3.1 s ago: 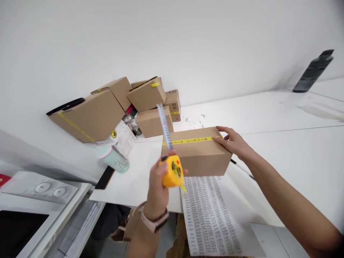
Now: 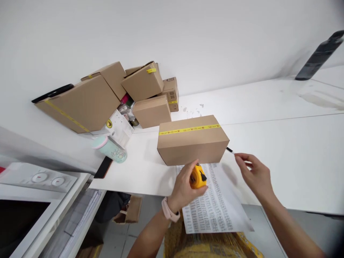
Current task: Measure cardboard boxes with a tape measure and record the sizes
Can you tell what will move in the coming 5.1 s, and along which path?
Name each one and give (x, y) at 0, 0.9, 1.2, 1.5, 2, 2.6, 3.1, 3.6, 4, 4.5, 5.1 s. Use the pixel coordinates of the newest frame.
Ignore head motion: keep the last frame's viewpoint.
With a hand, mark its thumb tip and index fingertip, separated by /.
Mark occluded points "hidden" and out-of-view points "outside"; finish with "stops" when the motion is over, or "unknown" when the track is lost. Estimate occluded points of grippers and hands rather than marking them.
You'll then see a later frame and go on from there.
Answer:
yellow tape measure: (198, 177) (193, 157) (189, 158) stops
black and clear pen: (239, 158) (248, 177) (247, 176) (238, 170) (239, 165) (236, 166) (235, 165) (235, 165) stops
left hand: (207, 189)/(200, 161) (195, 165)/(197, 155) (203, 173)/(204, 162) (218, 190)/(216, 174) stops
right hand: (236, 159)/(234, 157) (243, 168)/(241, 157) (230, 166)/(226, 165) (217, 161)/(217, 161) (217, 161)/(222, 167) stops

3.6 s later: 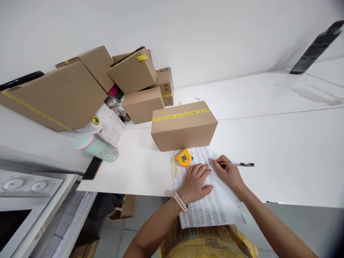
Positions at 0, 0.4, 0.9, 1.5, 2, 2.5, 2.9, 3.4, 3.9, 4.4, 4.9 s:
yellow tape measure: (184, 158) (184, 158) (184, 158) (184, 158) (184, 158) (184, 158) (184, 158) (184, 158) (184, 158) (183, 158) (191, 163)
black and clear pen: (232, 163) (232, 163) (233, 163) (235, 163) (232, 163) (234, 163) (233, 163) (233, 164) (233, 162) (227, 170) (221, 174)
right hand: (212, 160)/(217, 166) (212, 160)/(218, 167) (212, 160)/(218, 166) (213, 160)/(218, 166) (213, 160)/(218, 166) (214, 160)/(219, 166) (213, 160)/(219, 166) (214, 160)/(220, 166) (214, 159)/(220, 166) (223, 160)/(215, 156) (217, 157)/(210, 154)

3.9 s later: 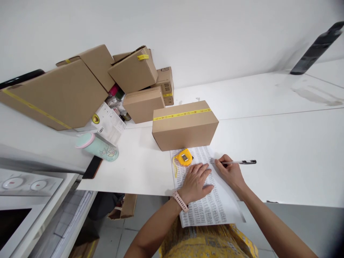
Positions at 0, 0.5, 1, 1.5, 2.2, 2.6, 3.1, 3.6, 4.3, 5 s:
long cardboard box with yellow tape: (185, 125) (185, 125) (185, 125) (185, 125) (183, 124) (182, 142) (179, 143) stops
yellow tape measure: (185, 157) (184, 157) (191, 160) (191, 157) (160, 145) (154, 137) (139, 135) (137, 138) (131, 145) (135, 144)
black and clear pen: (234, 162) (228, 169) (220, 171) stops
left hand: (214, 188)/(213, 171) (200, 173)/(201, 166) (197, 168)/(189, 152) (190, 158)/(189, 151) (156, 146)/(156, 132) (151, 130)/(159, 131) (136, 127)/(144, 128) (133, 132)/(138, 133) (125, 138)/(133, 142) (130, 138)/(137, 140)
right hand: (215, 159)/(221, 166) (223, 159)/(215, 155) (218, 157)/(211, 154) (210, 151)/(213, 157) (214, 136)/(215, 137) (212, 124)/(219, 131) (209, 121)/(211, 127) (200, 123)/(207, 127) (197, 124)/(202, 124) (197, 124)/(202, 125)

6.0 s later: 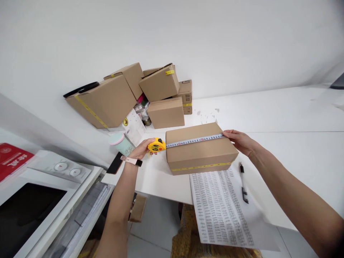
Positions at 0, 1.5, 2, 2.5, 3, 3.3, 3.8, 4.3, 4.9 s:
long cardboard box with yellow tape: (200, 148) (200, 148) (200, 148) (200, 148) (200, 148) (200, 148) (201, 141) (198, 138) (198, 137)
yellow tape measure: (157, 146) (226, 192) (231, 194) (233, 193) (235, 194) (183, 194) (157, 167) (189, 185) (213, 173)
left hand: (157, 140)/(161, 143) (225, 183)/(224, 179) (232, 184)/(229, 182) (235, 184)/(229, 181) (238, 187)/(231, 182) (190, 198)/(178, 176) (157, 169)/(157, 157) (185, 176)/(191, 169) (215, 160)/(217, 164)
right hand: (221, 133)/(224, 136) (194, 126)/(197, 126) (194, 127)/(197, 127) (194, 127)/(196, 127) (194, 124)/(197, 125) (233, 112)/(228, 115) (234, 148)/(229, 137) (220, 130)/(223, 119) (203, 115)/(198, 113)

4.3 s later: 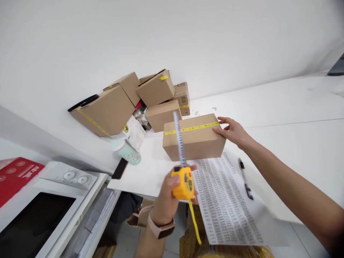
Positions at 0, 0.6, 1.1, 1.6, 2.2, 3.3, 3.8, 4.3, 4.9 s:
yellow tape measure: (183, 183) (206, 170) (208, 172) (207, 172) (208, 180) (186, 172) stops
black and clear pen: (246, 179) (246, 179) (246, 179) (246, 179) hidden (262, 173) (265, 177) (263, 173) (260, 174)
left hand: (178, 175)/(185, 168) (206, 158)/(211, 162) (208, 161)/(211, 163) (211, 165)/(211, 164) (218, 192)/(193, 156) (254, 215)/(238, 183) (250, 208)/(238, 184) stops
right hand: (213, 128)/(217, 118) (197, 115)/(193, 114) (195, 116)/(193, 119) (195, 113)/(194, 114) (222, 164)/(218, 163) (254, 162)/(239, 162) (240, 167)/(239, 169) (236, 170)/(244, 176) (235, 170)/(244, 177)

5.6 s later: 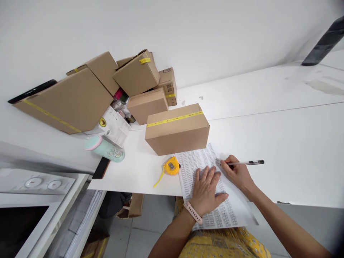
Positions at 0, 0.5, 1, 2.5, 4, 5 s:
black and clear pen: (241, 163) (241, 162) (241, 163) (244, 162) (245, 162) (222, 171)
right hand: (219, 161)/(227, 167) (219, 161)/(227, 167) (220, 161)/(227, 167) (222, 160)/(228, 166) (222, 160)/(228, 166) (223, 160)/(215, 156)

